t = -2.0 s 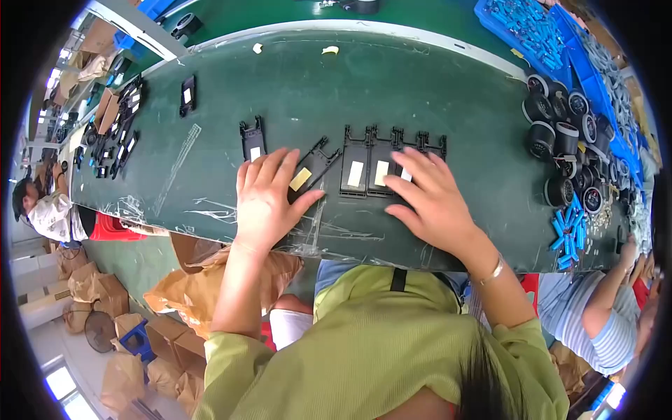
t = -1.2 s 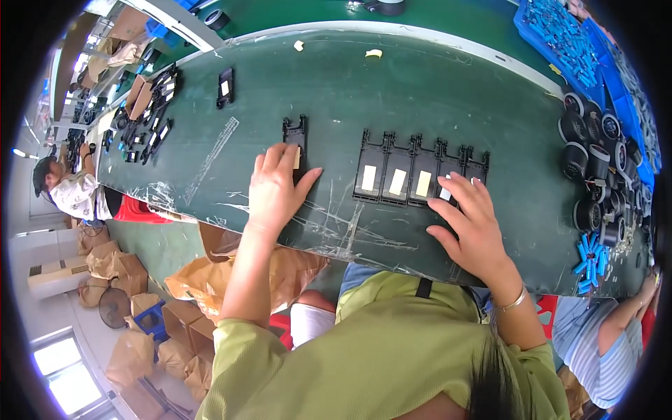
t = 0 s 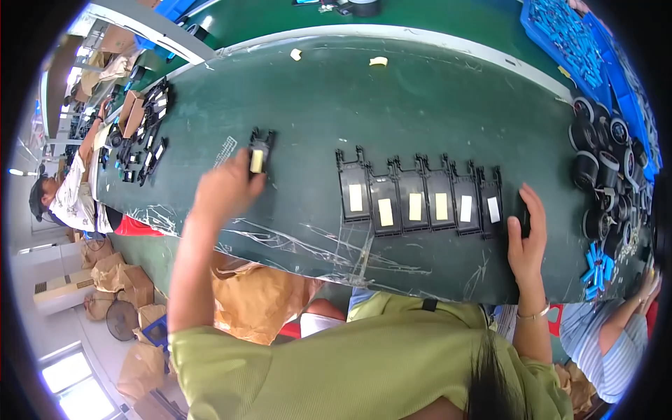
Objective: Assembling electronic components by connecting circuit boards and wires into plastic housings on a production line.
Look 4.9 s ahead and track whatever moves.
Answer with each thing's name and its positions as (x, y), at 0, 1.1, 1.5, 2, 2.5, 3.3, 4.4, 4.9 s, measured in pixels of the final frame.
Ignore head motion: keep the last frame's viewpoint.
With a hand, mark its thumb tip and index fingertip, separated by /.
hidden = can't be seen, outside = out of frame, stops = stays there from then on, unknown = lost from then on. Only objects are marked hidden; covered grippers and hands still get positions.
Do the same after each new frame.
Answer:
black plastic housing: (491, 204) (491, 204) (491, 204) (491, 204) (491, 204) (520, 216) (521, 196) (521, 196)
black plastic housing: (259, 155) (362, 187) stops
black plastic housing: hidden hidden hidden (281, 177) (330, 191) (323, 179) (337, 189) (337, 189)
black plastic housing: hidden hidden hidden (253, 148) (248, 159) (302, 181) (308, 196) (308, 196)
yellow tape backing paper: (441, 207) (441, 207) (441, 207) (441, 207) (441, 207) (441, 207) (482, 224) (473, 241)
yellow tape backing paper: (257, 161) (363, 186) stops
yellow tape backing paper: hidden hidden hidden (289, 179) (302, 182) (322, 188) (336, 199) (336, 199)
left hand: (260, 175)/(244, 160) (170, 155)/(149, 144) (208, 149)/(197, 136) (275, 179)/(251, 158) (332, 222)/(335, 205) (321, 201)/(295, 179) (450, 232)/(459, 223) (450, 205)/(465, 206)
right hand: (515, 216)/(523, 191) (537, 227)/(542, 208) (535, 225)/(541, 208) (535, 226)/(538, 209) (528, 223)/(533, 205) (521, 228)/(531, 209) (475, 215)/(477, 211) (467, 240)/(475, 236)

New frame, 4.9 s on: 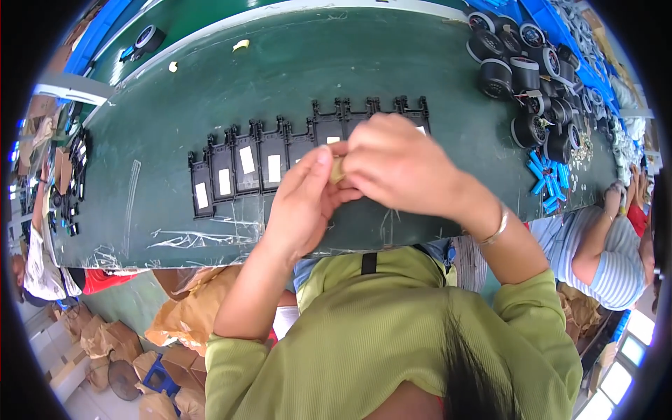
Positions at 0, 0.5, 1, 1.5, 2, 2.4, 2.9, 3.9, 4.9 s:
yellow tape backing paper: (333, 141) (333, 141) (333, 141) (332, 150) (331, 158) (343, 87) hidden hidden hidden
left hand: (324, 148)/(349, 146) (328, 182)/(323, 177) (328, 182)/(326, 177) (327, 181)/(324, 177) (326, 179)/(323, 176) (337, 174)/(330, 168) (295, 193)/(292, 187) (298, 203)/(303, 201) (275, 200)/(269, 191)
right hand: (357, 178)/(363, 171) (342, 161)/(349, 157) (334, 108)/(339, 106) (342, 159)/(342, 158) (342, 159)/(342, 153) (349, 88)/(356, 85) (324, 170)/(328, 167) (316, 184)/(321, 182) (289, 182)/(292, 176)

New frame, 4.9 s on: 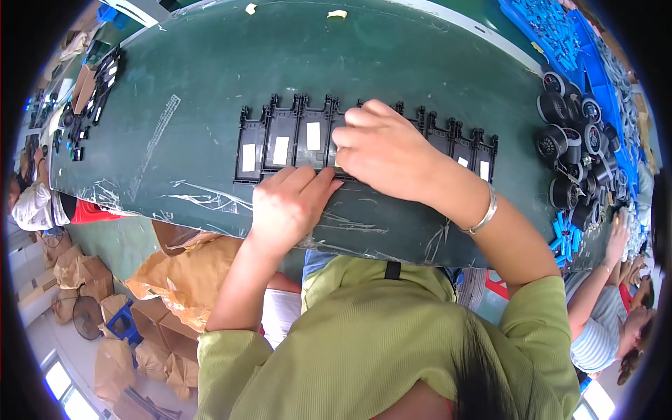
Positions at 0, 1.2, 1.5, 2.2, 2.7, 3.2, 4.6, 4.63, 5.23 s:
yellow tape backing paper: (249, 157) (249, 157) (249, 157) (249, 157) (249, 157) (249, 157) (232, 85) (232, 95) hidden
left hand: (329, 184)/(328, 173) (309, 169)/(302, 158) (315, 178)/(305, 172) (273, 139)/(295, 162) (274, 173)/(267, 170) (260, 180)/(268, 171) (238, 181)/(238, 175) (228, 180)/(233, 175) (228, 247)/(233, 242)
right hand: (352, 171)/(357, 167) (323, 141)/(328, 141) (315, 149)/(323, 149) (299, 149)/(305, 143) (285, 154)/(294, 152) (279, 148)/(289, 143) (238, 86)/(246, 86) (239, 102)/(245, 100) (396, 219)/(385, 204)

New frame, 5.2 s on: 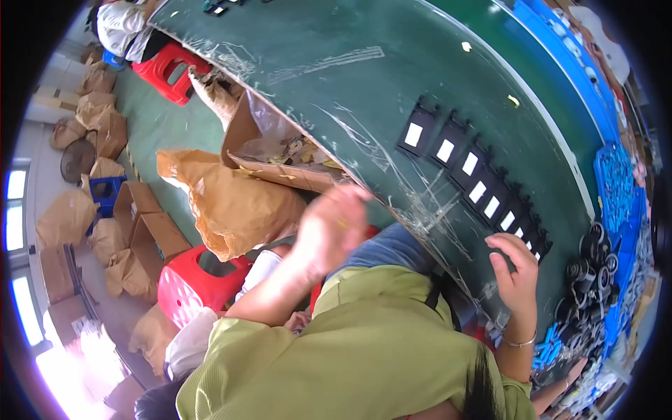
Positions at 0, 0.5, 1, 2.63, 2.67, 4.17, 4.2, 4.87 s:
black plastic housing: (540, 248) (540, 248) (553, 260) hidden hidden (541, 265) stops
black plastic housing: (417, 129) (417, 129) (423, 129) (450, 149) stops
black fan head with wired circuit board: hidden hidden hidden (584, 284) (578, 291) (543, 331) stops
left hand: (346, 191)/(357, 191) (265, 109)/(267, 104) (426, 120)/(416, 99) (590, 260)/(584, 259) (585, 268)/(579, 260) (530, 313)/(529, 309) (529, 312)/(529, 308) (529, 300)/(531, 295)
right hand: (494, 253)/(494, 240) (523, 276)/(535, 265) (518, 277)/(543, 265) (565, 334)/(581, 325) (561, 332)/(573, 320) (521, 336)/(523, 335) (520, 335)/(524, 334) (524, 321)/(527, 328)

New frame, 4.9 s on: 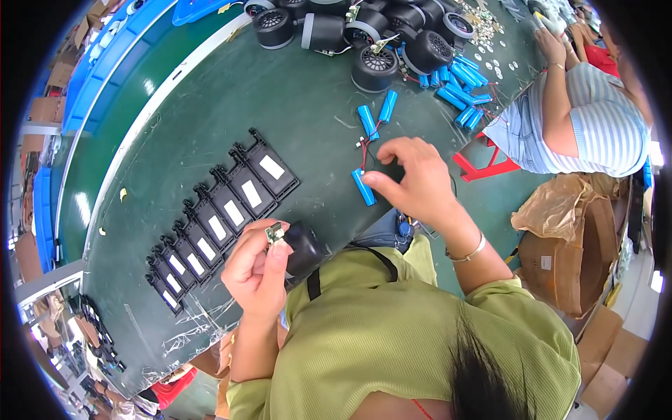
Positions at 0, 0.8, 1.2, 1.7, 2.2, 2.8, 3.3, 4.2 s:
blue battery with wire lead: (364, 187) hidden hidden (395, 131) (382, 141) (362, 156) (370, 172) (375, 187)
left hand: (279, 243)/(279, 227) (308, 227)/(304, 217) (307, 226)/(303, 226) (340, 154)/(347, 144) (332, 150)/(340, 140) (333, 153)/(343, 142) (339, 161)/(337, 152) (343, 174)/(342, 164)
right hand: (363, 181)/(386, 161) (409, 91)/(407, 91) (403, 93)/(404, 95) (403, 117)/(402, 117) (398, 130)/(398, 126) (359, 142)/(359, 135) (361, 154)/(362, 148) (362, 171)/(361, 166)

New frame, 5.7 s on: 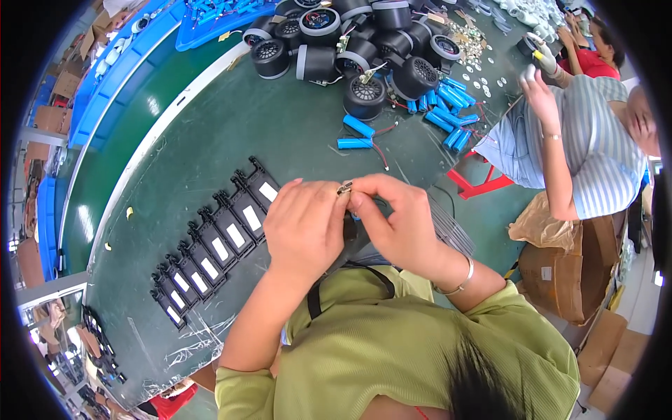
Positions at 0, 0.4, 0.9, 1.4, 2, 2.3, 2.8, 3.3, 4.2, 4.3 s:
black fan head with wired circuit board: (338, 220) (338, 220) (343, 243) (398, 308) (403, 237) (373, 217) (332, 174) (364, 185) (382, 219) (374, 230)
blue battery with wire lead: (354, 214) (355, 205) (342, 195) (316, 296) (288, 291) (271, 283) (273, 274) (284, 284) (305, 245) (299, 259)
left hand: (341, 193)/(339, 186) (340, 208)/(342, 192) (291, 224)/(294, 190) (338, 306)/(331, 279) (292, 292)/(286, 266) (270, 274)/(270, 254) (273, 262)/(276, 247) (310, 285)/(296, 245) (306, 262)/(288, 257) (305, 270)/(284, 267)
right hand: (359, 195)/(355, 187) (357, 188)/(354, 173) (347, 286)/(347, 199) (392, 337)/(390, 286) (395, 277)/(397, 187) (393, 186)/(354, 201) (366, 208)/(356, 152) (364, 234)/(334, 149) (375, 265)/(350, 184) (367, 272)/(340, 191)

